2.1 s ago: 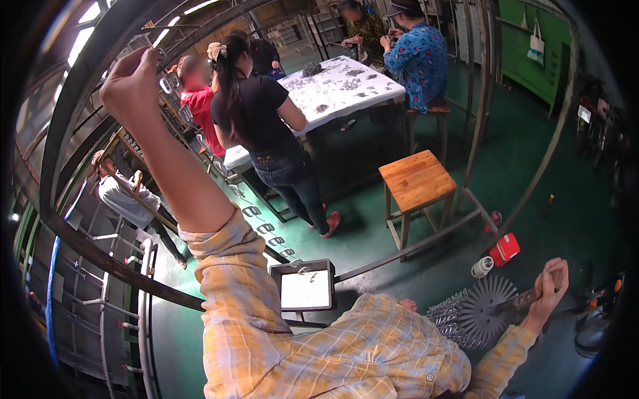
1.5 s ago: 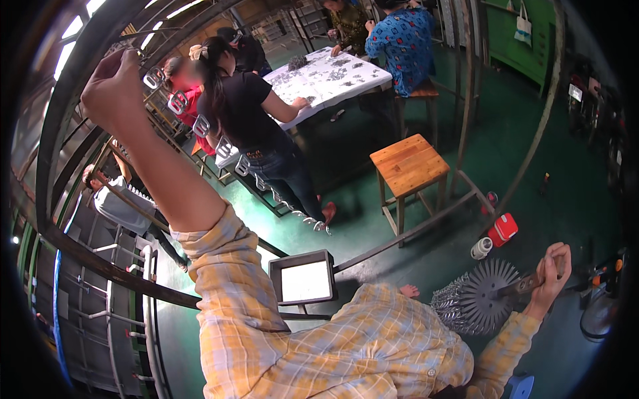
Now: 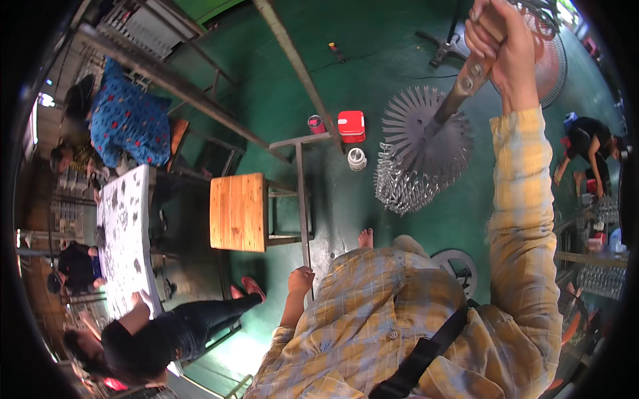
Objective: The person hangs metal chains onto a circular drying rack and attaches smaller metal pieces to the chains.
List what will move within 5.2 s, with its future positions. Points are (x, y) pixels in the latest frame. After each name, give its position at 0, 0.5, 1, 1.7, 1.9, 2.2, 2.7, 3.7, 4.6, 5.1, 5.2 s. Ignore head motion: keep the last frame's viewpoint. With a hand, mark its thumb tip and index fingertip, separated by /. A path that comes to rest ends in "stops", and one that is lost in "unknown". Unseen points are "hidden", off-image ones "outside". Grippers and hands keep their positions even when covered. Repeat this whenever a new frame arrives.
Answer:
circular spoked metal rack with handle: (427, 133) (413, 19) outside outside outside outside outside outside (150, 17) (149, 31) (149, 33)
left hand: (314, 274)/(311, 271) (321, 237)/(321, 237) (349, 227)/(345, 228) (367, 176)/(366, 179) (366, 148)/(365, 153) (356, 112)/(356, 119) (304, 94)/(305, 99) (242, 58)/(243, 62) (243, 52)/(245, 56) (204, 35)/(206, 38) (184, 34)/(184, 37)

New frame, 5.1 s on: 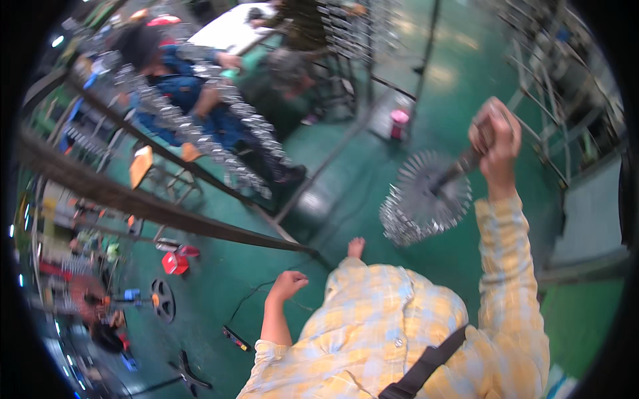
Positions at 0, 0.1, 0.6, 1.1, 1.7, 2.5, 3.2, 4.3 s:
circular spoked metal rack with handle: (434, 191) (429, 185) (414, 179) (411, 177) (413, 178) (414, 177) (414, 173) (400, 162)
chain of silver metal pieces: hidden hidden hidden (173, 128) (171, 126) (162, 121) (204, 147) (378, 216)
left hand: (304, 281)/(301, 277) (301, 261)/(299, 255) (77, 82)/(75, 80) unknown
right hand: (495, 113)/(483, 107) (484, 103)/(473, 110) (457, 104)/(452, 119) (443, 111)/(441, 125) (451, 113)/(446, 127) (448, 115)/(444, 129) (454, 112)/(449, 125) (467, 112)/(456, 125)

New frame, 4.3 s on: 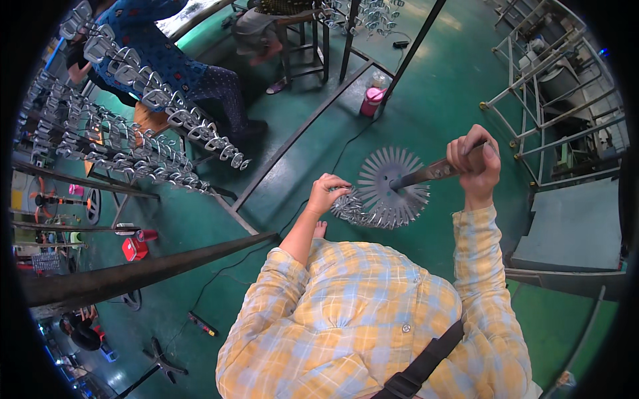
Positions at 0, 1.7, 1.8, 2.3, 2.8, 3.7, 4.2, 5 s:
circular spoked metal rack with handle: (393, 186) (397, 198) (397, 197) (399, 199) (405, 195) (402, 189) (394, 184) (389, 180)
chain of silver metal pieces: hidden (98, 69) (103, 64) (109, 66) (188, 200) (275, 159) (338, 193) (343, 202)
right hand: (490, 146)/(469, 153) (476, 141)/(458, 147) (475, 139)/(457, 147) (473, 141)/(456, 148) (476, 141)/(456, 149) (479, 143)/(459, 149) (489, 146)/(468, 151) (491, 154)/(470, 158)

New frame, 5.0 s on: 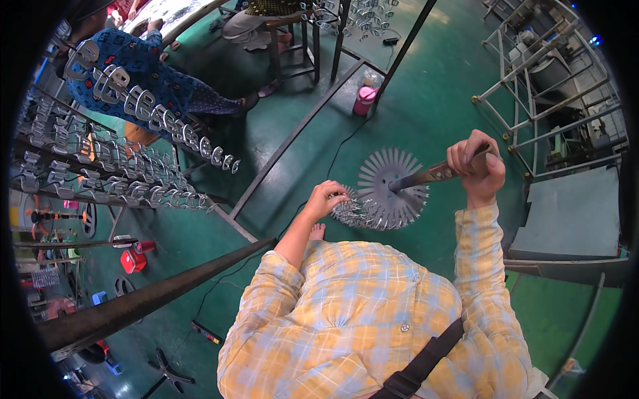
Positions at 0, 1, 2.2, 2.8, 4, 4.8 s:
circular spoked metal rack with handle: (392, 187) (388, 193) (396, 198) (403, 199) (403, 192) (396, 189)
chain of silver metal pieces: hidden hidden (46, 188) (61, 172) (173, 203) (339, 205)
left hand: (347, 199)/(346, 195) (352, 211)/(352, 205) unknown
right hand: (493, 157)/(472, 160) (492, 163)/(471, 166) (466, 150)/(451, 155) (466, 152)/(451, 157) (471, 149)/(455, 154) (482, 155)/(463, 158)

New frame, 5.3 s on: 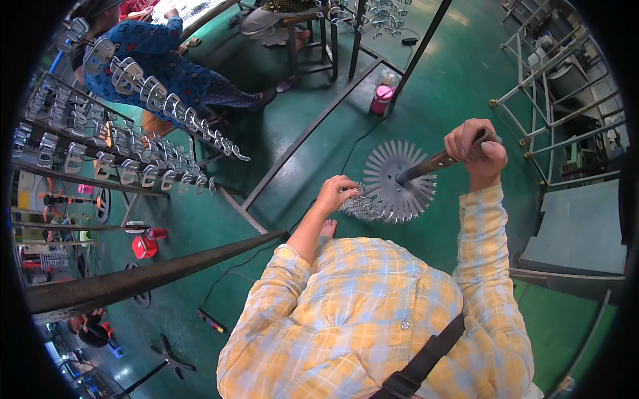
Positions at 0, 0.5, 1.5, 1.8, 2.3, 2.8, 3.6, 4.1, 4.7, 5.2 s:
circular spoked metal rack with handle: (399, 180) (394, 179) (406, 188) (406, 188) (405, 188) (405, 183) (395, 178) (390, 177) (382, 184) (381, 187)
chain of silver metal pieces: hidden hidden (99, 130) (94, 126) (90, 138) (173, 162) (350, 194) (350, 196) hidden hidden
left hand: (356, 193)/(355, 188) (334, 179)/(333, 170) unknown
right hand: (488, 149)/(470, 152) (474, 143)/(457, 146) (466, 143)/(450, 148) unknown

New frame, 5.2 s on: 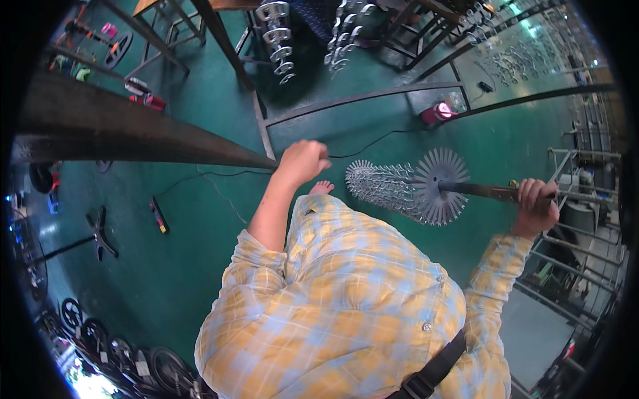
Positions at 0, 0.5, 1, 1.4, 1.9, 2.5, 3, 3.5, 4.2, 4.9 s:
circular spoked metal rack with handle: (439, 187) (437, 187) (436, 187) (435, 186) (436, 186) (439, 186) (439, 186) (439, 187) (440, 187) (456, 196)
left hand: (326, 168)/(323, 161) (292, 226)/(291, 225) (292, 222)/(293, 221) (292, 222)/(292, 222) (292, 222)/(292, 221) (292, 222)/(292, 221) (292, 222)/(293, 221) (291, 224)/(293, 223) (305, 190)/(305, 187) unknown
right hand: (556, 204)/(542, 200) (561, 201)/(548, 197) (565, 193)/(550, 190) (565, 186)/(552, 184) (566, 189)/(552, 187) (567, 190)/(553, 187) (567, 189)/(552, 188) (567, 189)/(553, 187) (558, 187)/(545, 187) (541, 181)/(529, 183)

